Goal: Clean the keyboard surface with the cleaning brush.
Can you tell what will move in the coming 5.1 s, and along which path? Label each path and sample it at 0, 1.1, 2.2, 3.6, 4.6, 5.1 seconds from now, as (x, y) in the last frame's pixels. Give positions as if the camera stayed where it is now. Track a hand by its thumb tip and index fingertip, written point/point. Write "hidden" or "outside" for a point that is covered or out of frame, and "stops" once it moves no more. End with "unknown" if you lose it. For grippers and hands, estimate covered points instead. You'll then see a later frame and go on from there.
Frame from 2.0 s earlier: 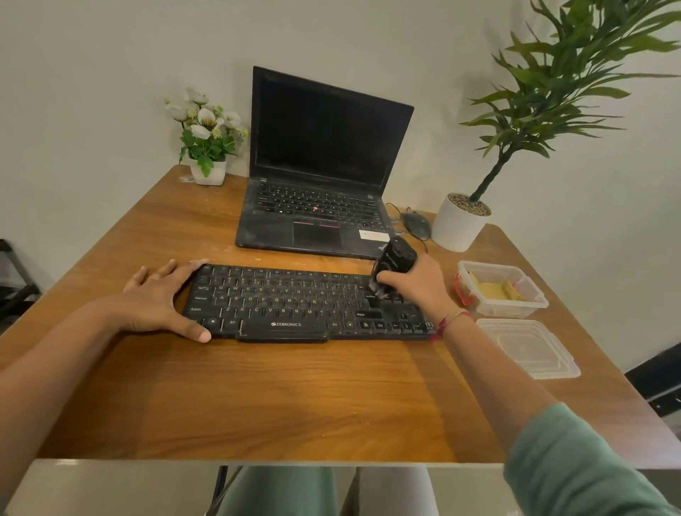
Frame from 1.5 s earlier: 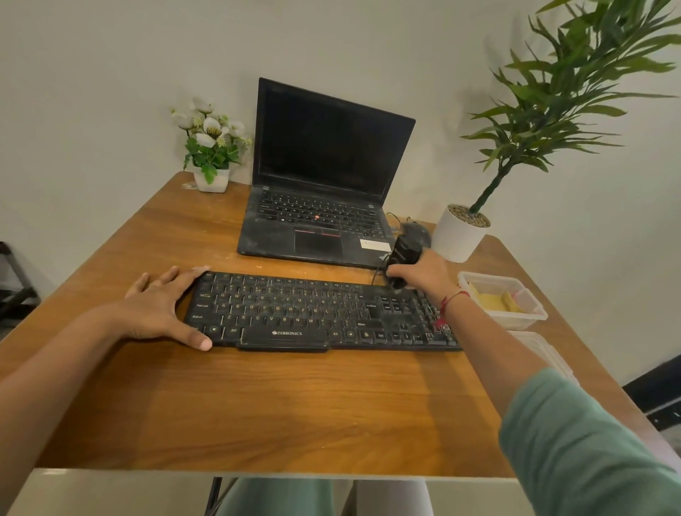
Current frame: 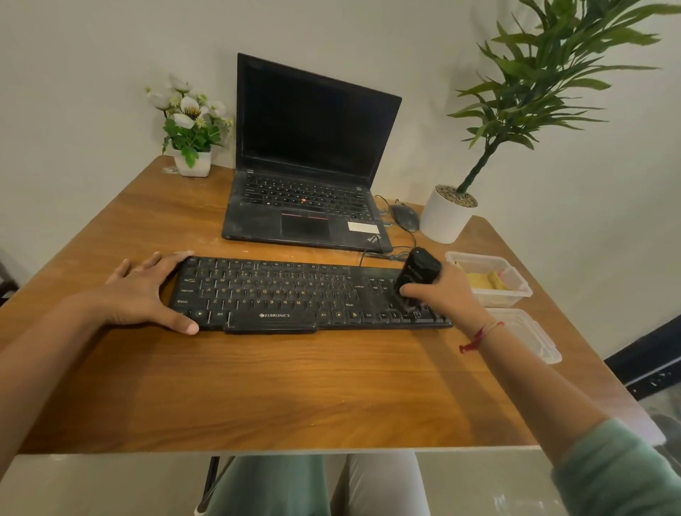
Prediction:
black cleaning brush: (416, 276) (423, 298) (443, 305) (416, 261) (424, 264) (434, 259)
right hand: (400, 290)/(412, 280) (405, 308)/(421, 299) (423, 312)/(436, 305) (401, 275)/(412, 267) (411, 281)/(422, 275) (417, 272)/(430, 267)

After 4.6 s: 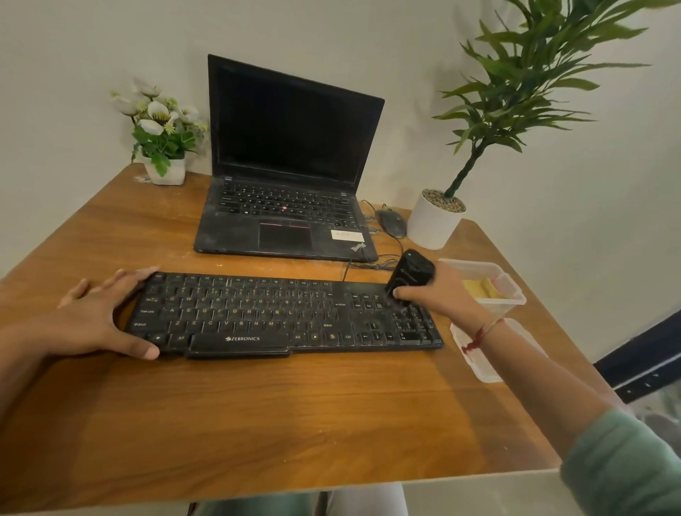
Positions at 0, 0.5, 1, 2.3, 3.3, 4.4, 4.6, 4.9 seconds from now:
black cleaning brush: (409, 276) (419, 270) (410, 267) (421, 286) (445, 299) (448, 305) (452, 305) (454, 299)
right hand: (395, 294)/(406, 286) (402, 283)/(415, 278) (396, 284)/(408, 275) (404, 303)/(419, 295) (422, 316)/(436, 307) (428, 317)/(439, 307) (432, 315)/(444, 307) (433, 306)/(450, 303)

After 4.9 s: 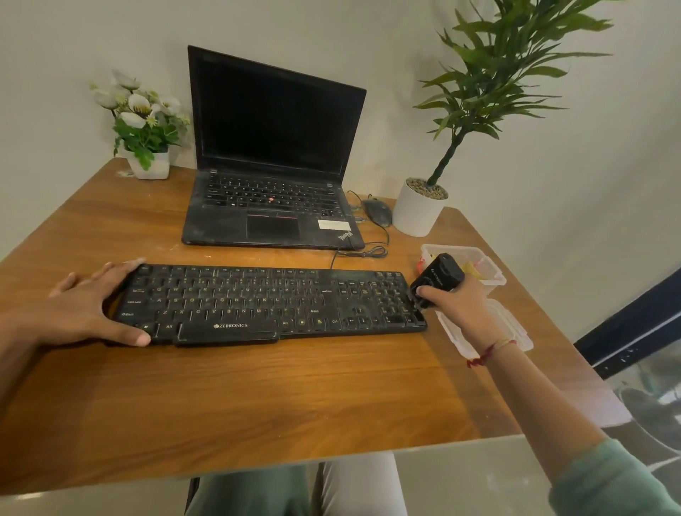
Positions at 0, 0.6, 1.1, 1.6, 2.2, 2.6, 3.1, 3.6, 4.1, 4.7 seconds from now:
black cleaning brush: (436, 280) (426, 273) (404, 250) (417, 290) (411, 249) (406, 250) (388, 274) (414, 265) (398, 280) (420, 283)
right hand: (417, 288)/(433, 284) (406, 287)/(418, 284) (389, 256)/(400, 256) (403, 303)/(409, 287) (396, 260)/(412, 261) (391, 261)/(405, 257) (376, 291)/(385, 276) (401, 276)/(417, 276) (383, 300)/(392, 288) (403, 298)/(414, 285)

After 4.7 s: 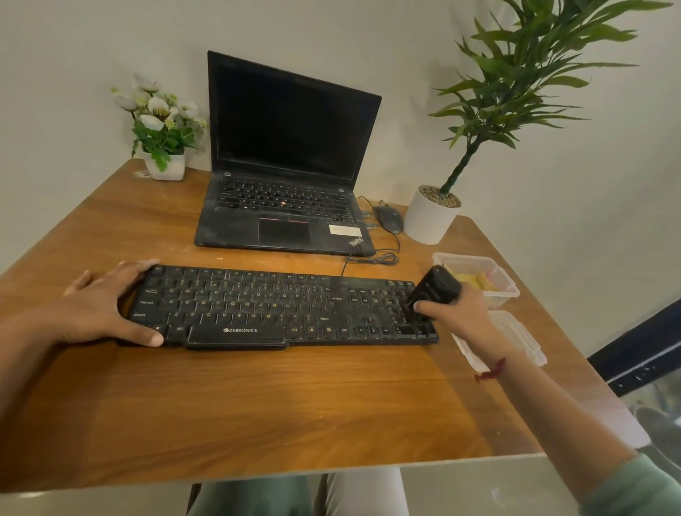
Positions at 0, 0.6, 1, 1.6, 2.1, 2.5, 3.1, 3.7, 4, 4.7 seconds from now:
black cleaning brush: (431, 293) (438, 287) (430, 299) (436, 305) (442, 298) (444, 304) (430, 289) (402, 263) (368, 253) (364, 255)
right hand: (414, 307)/(425, 294) (416, 302)/(430, 297) (409, 313)/(423, 297) (417, 316)/(431, 301) (424, 307)/(436, 298) (425, 313)/(437, 305) (406, 302)/(419, 293) (385, 275)/(399, 275) (350, 264)/(365, 263) (354, 271)/(364, 250)

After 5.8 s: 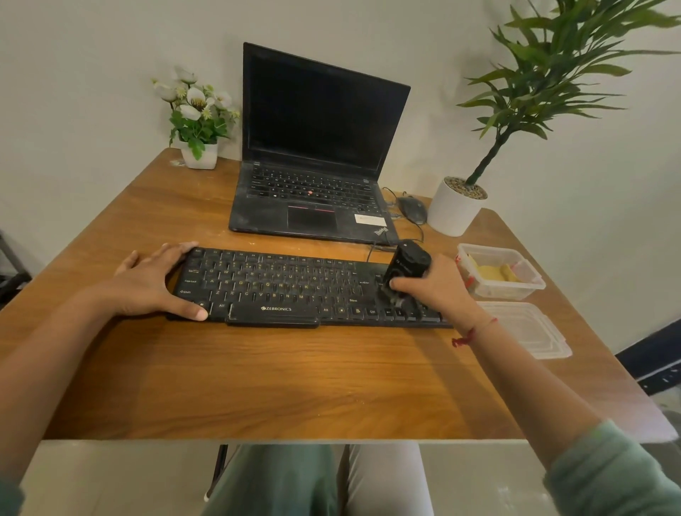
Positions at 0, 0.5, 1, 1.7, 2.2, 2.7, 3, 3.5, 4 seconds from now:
black cleaning brush: (404, 270) (397, 283) (418, 283) (316, 284) (271, 278) (386, 272) (332, 268) (202, 276) (324, 287)
left hand: (202, 314)/(202, 241) (203, 316)/(201, 242) (205, 315)/(201, 241) (204, 315)/(200, 240) (202, 316)/(197, 238) (191, 331)/(195, 238) (193, 332)/(195, 239) (193, 335)/(201, 246) (195, 322)/(196, 241)
right hand: (390, 284)/(402, 275) (382, 299)/(395, 292) (401, 297)/(420, 301) (294, 298)/(307, 295) (246, 293)/(264, 292) (362, 280)/(379, 285) (302, 269)/(314, 258) (167, 288)/(183, 283) (298, 296)/(311, 294)

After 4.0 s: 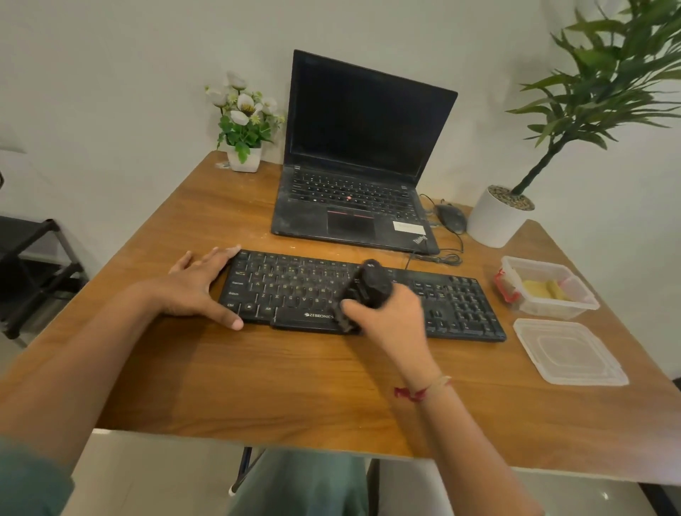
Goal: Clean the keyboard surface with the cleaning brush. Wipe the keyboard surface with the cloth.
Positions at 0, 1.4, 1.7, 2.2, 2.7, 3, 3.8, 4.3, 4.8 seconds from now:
black cleaning brush: (363, 294) (465, 311) (459, 334) (526, 371) (520, 371) (522, 374) stops
yellow cloth: (542, 289) (542, 289) (542, 289) (542, 289) (542, 289) (542, 289) hidden hidden (558, 244)
left hand: (243, 324)/(242, 243) (249, 288)/(241, 241) (246, 288)/(240, 242) (247, 290)/(240, 244) (249, 294)/(242, 244) (246, 292)/(240, 244) (252, 300)/(243, 242) (255, 306)/(244, 241) (254, 309)/(244, 242)
right hand: (342, 304)/(356, 302) (469, 299)/(438, 300) (455, 320)/(444, 324) (503, 358)/(557, 345) (502, 359)/(548, 360) (516, 351)/(555, 358) (525, 277)/(519, 281) (523, 275)/(527, 287) (581, 226)/(580, 229)

